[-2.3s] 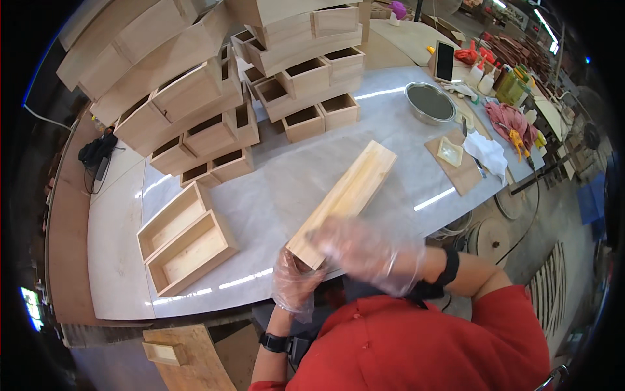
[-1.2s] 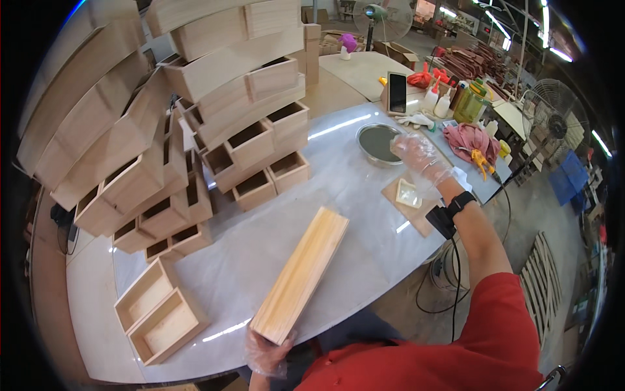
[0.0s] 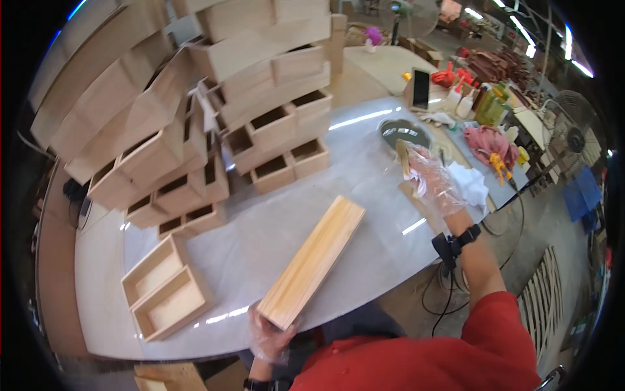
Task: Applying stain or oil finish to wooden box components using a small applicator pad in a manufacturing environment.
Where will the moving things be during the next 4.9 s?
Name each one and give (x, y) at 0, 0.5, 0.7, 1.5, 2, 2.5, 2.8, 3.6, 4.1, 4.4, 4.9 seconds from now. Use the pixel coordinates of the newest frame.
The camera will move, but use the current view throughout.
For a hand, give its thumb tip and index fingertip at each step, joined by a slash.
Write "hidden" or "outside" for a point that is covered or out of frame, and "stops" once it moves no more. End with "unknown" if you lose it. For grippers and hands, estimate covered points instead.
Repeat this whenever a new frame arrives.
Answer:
small applicator pad: (402, 154) (297, 292) (343, 215) (310, 246) (371, 178) (269, 296) (295, 250) (270, 310) (311, 266) (274, 316) (348, 213)
left hand: (297, 320)/(270, 301) (301, 316)/(275, 297) (302, 316)/(276, 296) (303, 315)/(277, 295) (302, 316)/(275, 297) (301, 318)/(274, 295) (302, 314)/(278, 293) (304, 312)/(280, 290) (306, 311)/(279, 291) (302, 314)/(278, 296) (301, 317)/(276, 297)
right hand: (410, 154)/(402, 148) (312, 288)/(305, 282) (346, 224)/(343, 220) (323, 245)/(315, 237) (373, 188)/(366, 181) (292, 294)/(280, 286) (310, 251)/(303, 241) (296, 313)/(277, 311) (312, 294)/(300, 283) (300, 313)/(286, 301) (369, 212)/(362, 203)

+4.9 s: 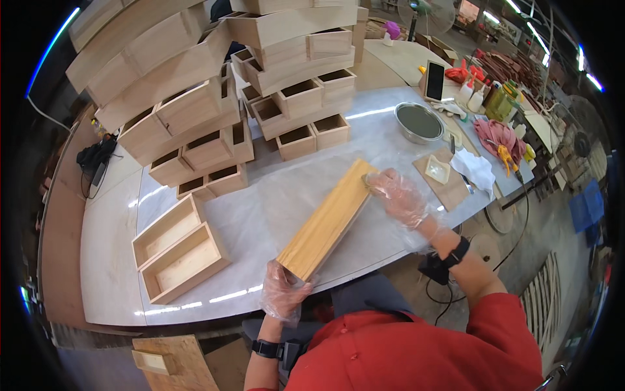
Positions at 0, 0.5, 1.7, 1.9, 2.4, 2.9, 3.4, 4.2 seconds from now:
long wooden box: (329, 220) (322, 219) (341, 191) (340, 177) (349, 173) (350, 171) (347, 168) (337, 161)
small applicator pad: (368, 180) (346, 189) (329, 157) (326, 200) (333, 127) (357, 122) (357, 124) (337, 176)
left hand: (316, 280)/(293, 258) (314, 277)/(289, 259) (341, 223)/(340, 212) (342, 219)/(340, 207) (355, 210)/(351, 201) (356, 207)/(352, 198) (356, 206)/(351, 198) (350, 209)/(347, 201)
right hand: (387, 180)/(381, 172) (361, 194)/(355, 179) (358, 183)/(336, 163) (353, 202)/(326, 185) (359, 142)/(348, 125) (371, 135)/(359, 118) (372, 140)/(366, 123) (358, 191)/(339, 174)

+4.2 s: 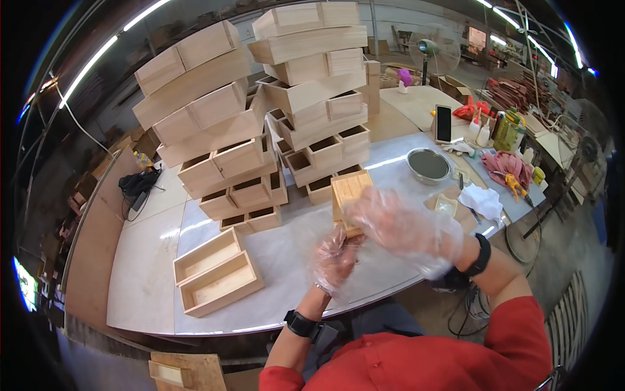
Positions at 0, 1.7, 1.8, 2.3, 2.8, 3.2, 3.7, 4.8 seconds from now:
long wooden box: (352, 202) (340, 254) (340, 256) (326, 269) (313, 261) (332, 255) (339, 253) (332, 269)
small applicator pad: (349, 212) (368, 210) (368, 212) (359, 228) (348, 216) (336, 231) (373, 196) (437, 174)
left hand: (362, 239)/(360, 234) (365, 219)/(353, 210) (367, 221)/(354, 211) (336, 241)/(327, 234) (314, 308)/(285, 282) (329, 300)/(306, 285) (332, 300)/(310, 283) (317, 318)/(297, 298)
right hand: (364, 222)/(350, 211) (383, 222)/(378, 207) (382, 223)/(376, 208) (366, 232)/(365, 226) (351, 217)/(348, 210) (348, 230)/(346, 223) (372, 207)/(368, 200) (438, 173)/(437, 171)

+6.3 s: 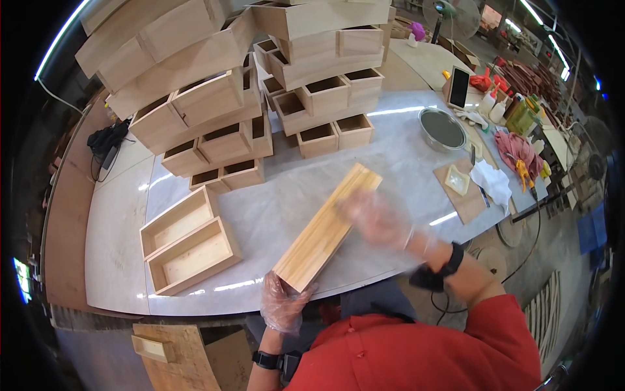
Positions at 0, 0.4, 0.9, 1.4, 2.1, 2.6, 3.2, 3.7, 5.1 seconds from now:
small applicator pad: (342, 208) (364, 170) (349, 172) (318, 224) (292, 244) (377, 171) (377, 178) (314, 256) (279, 270)
left hand: (313, 286)/(289, 269) (312, 288)/(288, 268) (315, 286)/(290, 266) (317, 281)/(290, 261) (319, 280)/(293, 258) (319, 282)/(295, 259) (314, 284)/(293, 266) (316, 284)/(293, 262) (321, 279)/(297, 258)
right hand: (351, 212)/(342, 203) (374, 170)/(370, 167) (355, 176)/(351, 174) (322, 242)/(309, 232) (304, 250)/(293, 244) (386, 174)/(385, 168) (387, 178)/(386, 171) (330, 260)/(317, 252) (299, 269)/(283, 271)

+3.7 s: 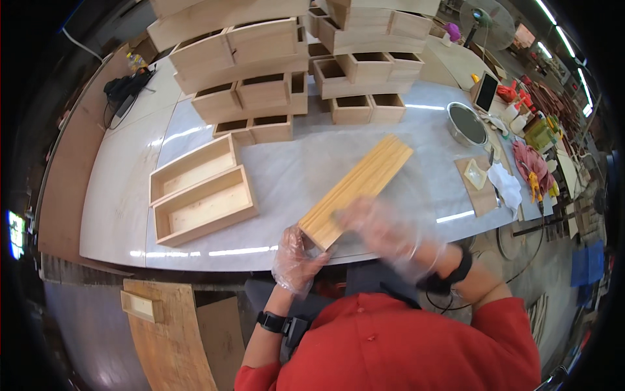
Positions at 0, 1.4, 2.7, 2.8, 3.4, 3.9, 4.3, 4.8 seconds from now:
long wooden box: (356, 192) (360, 194) (387, 146) (392, 148) (384, 143) (381, 141) (383, 144) (379, 143)
small applicator pad: (338, 218) (301, 226) (403, 117) (412, 111) (381, 150) (384, 156) (409, 134) (385, 106)
left hand: (331, 251)/(310, 224) (336, 246)/(314, 222) (390, 194)/(389, 181) (389, 191)/(388, 178) (378, 194)/(380, 178) (374, 188)/(375, 174) (376, 191)/(376, 179) (377, 189)/(376, 172)
right hand: (354, 224)/(342, 214) (323, 228)/(307, 228) (421, 152)/(407, 125) (431, 130)/(420, 99) (394, 163)/(388, 153) (404, 179)/(395, 167) (422, 157)/(414, 139) (407, 126)/(396, 106)

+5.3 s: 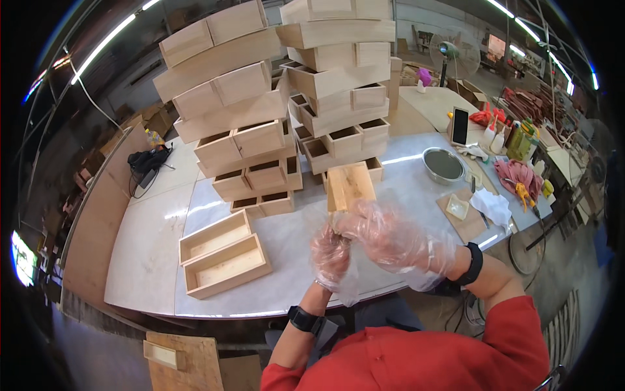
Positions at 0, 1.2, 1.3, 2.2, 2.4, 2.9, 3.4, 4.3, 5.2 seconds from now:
long wooden box: (350, 193) (350, 204) (353, 206) (353, 202) (325, 203) (317, 241) (323, 257) (327, 258) (332, 252)
small applicator pad: (336, 222) (364, 204) (369, 219) (356, 221) (409, 195) (442, 165) (448, 172) (455, 171) (312, 266)
left hand: (349, 234)/(345, 218) (351, 236)/(347, 227) (352, 237)/(348, 227) (355, 238)/(350, 225) (323, 234)/(317, 217) (268, 272)/(274, 261) (285, 293)/(291, 285) (290, 294)/(293, 286) (295, 287)/(301, 279)
right hand: (366, 238)/(346, 230) (375, 218)/(360, 210) (383, 232)/(369, 222) (375, 234)/(361, 226) (417, 203)/(413, 193) (449, 172)/(449, 166) (447, 174)/(449, 172) (457, 171)/(458, 168) (320, 275)/(311, 268)

